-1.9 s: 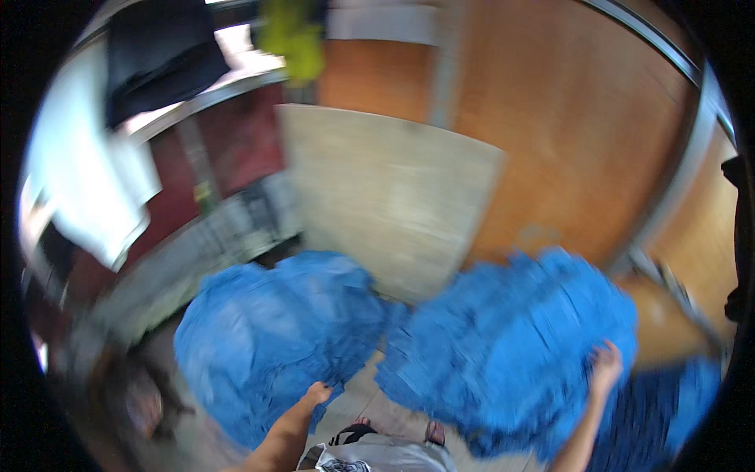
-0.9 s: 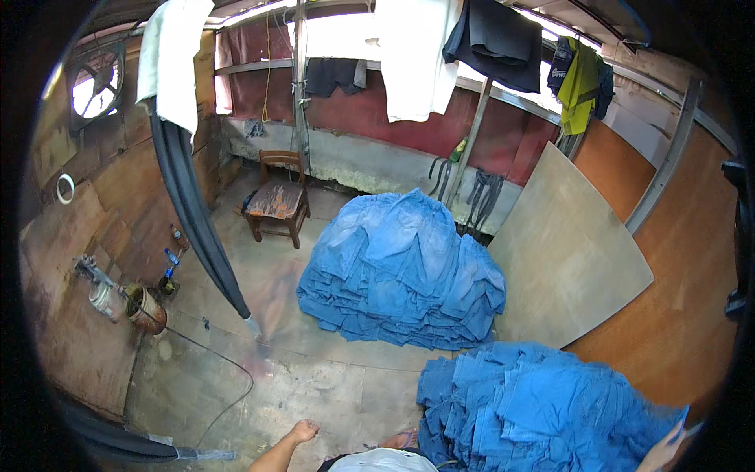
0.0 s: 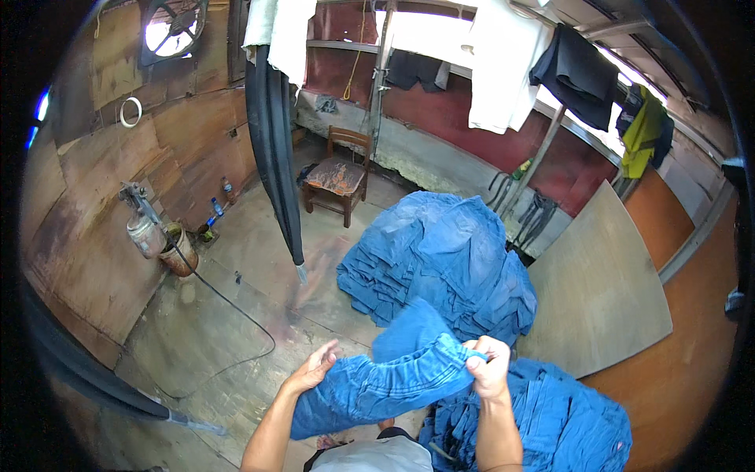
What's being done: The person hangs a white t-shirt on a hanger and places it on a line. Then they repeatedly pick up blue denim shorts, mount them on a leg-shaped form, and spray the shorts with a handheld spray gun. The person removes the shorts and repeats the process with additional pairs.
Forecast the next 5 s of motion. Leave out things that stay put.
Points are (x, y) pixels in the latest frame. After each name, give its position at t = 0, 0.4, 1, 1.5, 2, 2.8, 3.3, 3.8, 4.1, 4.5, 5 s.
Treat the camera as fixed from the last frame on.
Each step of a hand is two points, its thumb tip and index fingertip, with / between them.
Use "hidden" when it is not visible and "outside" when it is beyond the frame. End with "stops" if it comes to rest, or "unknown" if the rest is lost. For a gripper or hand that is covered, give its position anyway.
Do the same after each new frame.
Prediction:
blue denim shorts: (389, 378) (378, 361) (324, 362) (346, 456) (276, 469) (203, 442) outside (243, 455) (249, 436) (260, 414) (218, 424)
left hand: (334, 358)/(338, 344) (341, 348)/(336, 337) (319, 406)/(297, 403) outside outside outside outside (192, 461)/(184, 454) (218, 457)/(216, 454) (241, 441)/(245, 445) (222, 455)/(224, 454)
right hand: (465, 361)/(478, 367) (450, 292)/(461, 302) (395, 323)/(387, 321) (355, 428)/(362, 417) (247, 434)/(246, 425) (159, 402)/(147, 373) outside/(171, 461) (248, 413)/(243, 406) (244, 406)/(242, 403) (242, 387)/(249, 386) (188, 377)/(188, 377)

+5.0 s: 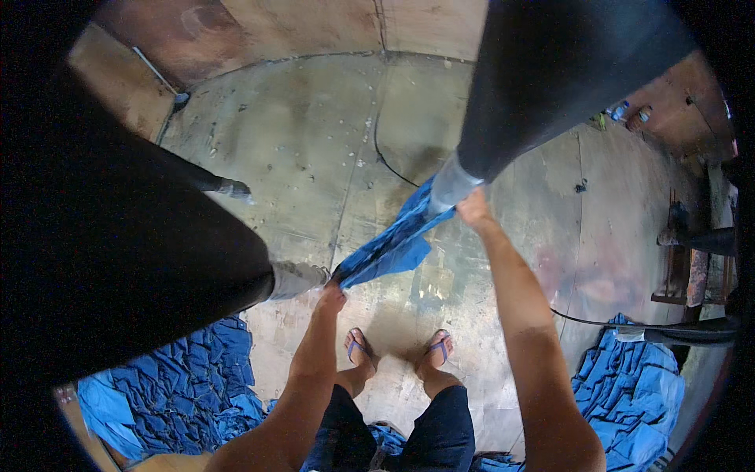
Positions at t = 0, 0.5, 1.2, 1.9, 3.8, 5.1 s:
blue denim shorts: (389, 245) (343, 258) (527, 59) hidden hidden hidden
left hand: (343, 274)/(344, 274) (199, 232)/(206, 229) unknown
right hand: (451, 192)/(449, 190) (463, 222)/(463, 232) unknown

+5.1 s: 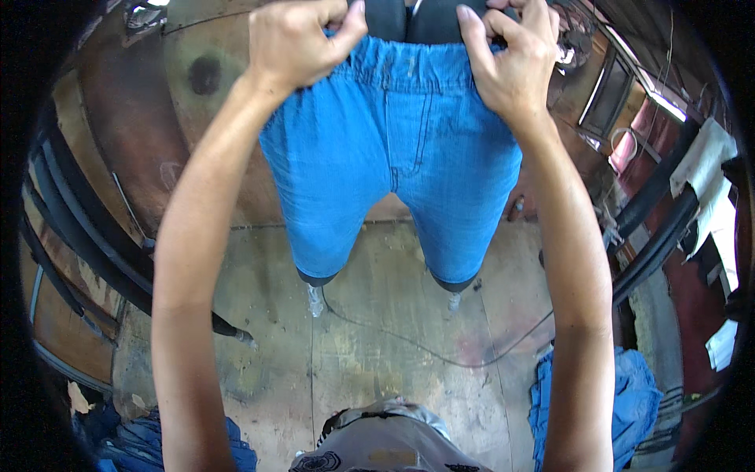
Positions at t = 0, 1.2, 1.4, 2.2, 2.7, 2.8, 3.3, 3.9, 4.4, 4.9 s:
blue denim shorts: (395, 147) (424, 167) (393, 178) (370, 198) (377, 179) (382, 185) (392, 263) (382, 271) (386, 230) (378, 198)
metal spray gun with canister: (569, 246) (569, 246) (569, 246) (569, 246) (558, 243) (559, 246) (605, 297) (487, 417) (585, 412) (573, 366)
black inflatable leg-shaped form: (399, 130) (406, 148) (371, 170) (452, 283) (429, 189) (439, 194) (612, 416) (474, 435) (456, 328) (433, 241)
left hand: (343, 16)/(323, 31) (348, 37)/(346, 29) (297, 40)/(309, 28) (171, 79)/(176, 49) (218, 18)/(229, 19) (217, 5)/(225, 11) (380, 46)/outside (252, 43)/(256, 1) (187, 37)/(207, 12) (195, 39)/(213, 24)

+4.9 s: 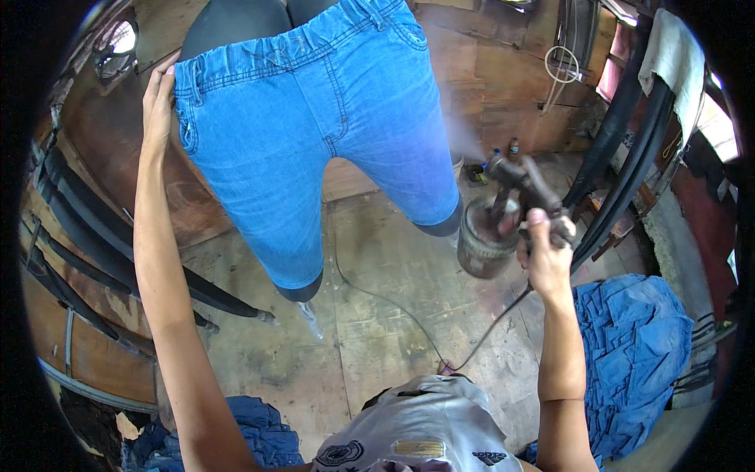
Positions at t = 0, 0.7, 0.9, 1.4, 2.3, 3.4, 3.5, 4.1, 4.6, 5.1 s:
blue denim shorts: (316, 130) (314, 140) (312, 152) (323, 172) (335, 110) (317, 116) (315, 116) (318, 117) stops
metal spray gun with canister: (507, 218) (418, 294) (410, 327) (490, 331) (514, 286) (461, 173) (453, 175) (422, 249) (386, 266) (399, 248)
black inflatable leg-shaped form: (310, 118) (314, 131) (312, 144) (322, 158) (335, 96) (315, 105) (313, 105) (317, 107) (318, 110) (322, 105)
left hand: (171, 65)/(180, 54) (206, 78)/(185, 61) (216, 73)/(184, 58) (286, 39)/(203, 26) (306, 19)/(286, 5) outside/(211, 1) (269, 10)/(214, 0) (293, 15)/outside (291, 15)/outside (258, 21)/(239, 7)
right hand: (526, 211)/(521, 184) (455, 275)/(444, 260) (456, 307)/(443, 298) (527, 314)/(512, 267) (523, 278)/(531, 233) (475, 181)/(477, 152) (460, 174)/(462, 150) (450, 233)/(441, 234) (409, 272)/(414, 233) (438, 240)/(431, 210)

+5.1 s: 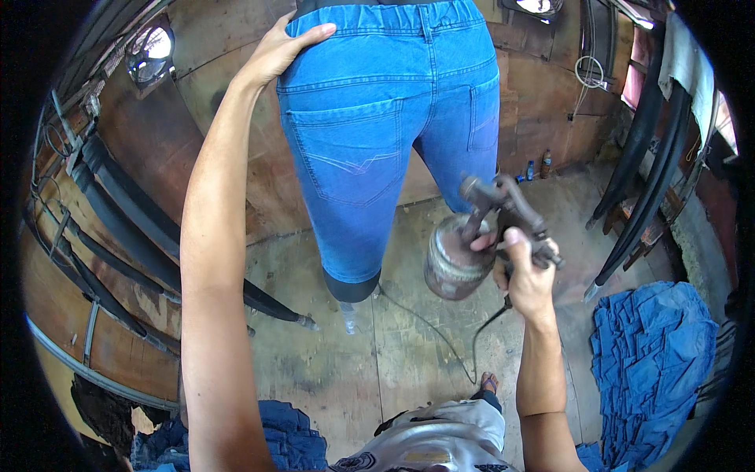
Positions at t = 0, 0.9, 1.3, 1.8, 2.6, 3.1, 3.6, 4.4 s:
metal spray gun with canister: (478, 236) (534, 299) (591, 185) (567, 167) (570, 155) stops
black inflatable leg-shaped form: (383, 112) (389, 137) stops
left hand: (334, 27)/(304, 13) outside (568, 54)/(554, 63) (568, 81)/(559, 101) (400, 433)/(397, 436) outside outside (283, 450)/(288, 454)
right hand: (506, 231)/(496, 207) (530, 279)/(528, 276) (593, 167)/(586, 158) (570, 130)/(564, 137) (538, 216)/(543, 202) (272, 401)/(287, 409) (89, 348)/(131, 387) (69, 318)/(99, 359)

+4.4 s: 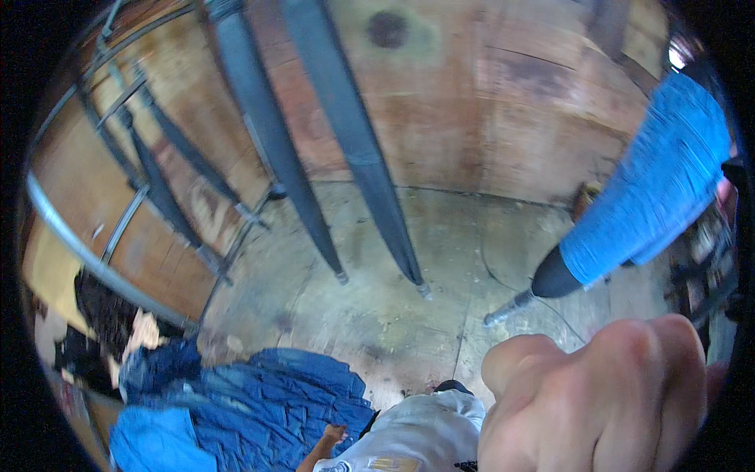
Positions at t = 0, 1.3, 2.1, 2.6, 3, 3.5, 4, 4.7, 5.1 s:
blue denim shorts: (655, 183) (655, 183) (655, 183) (623, 150) (620, 144) (640, 158) (652, 180) (631, 195) (647, 221)

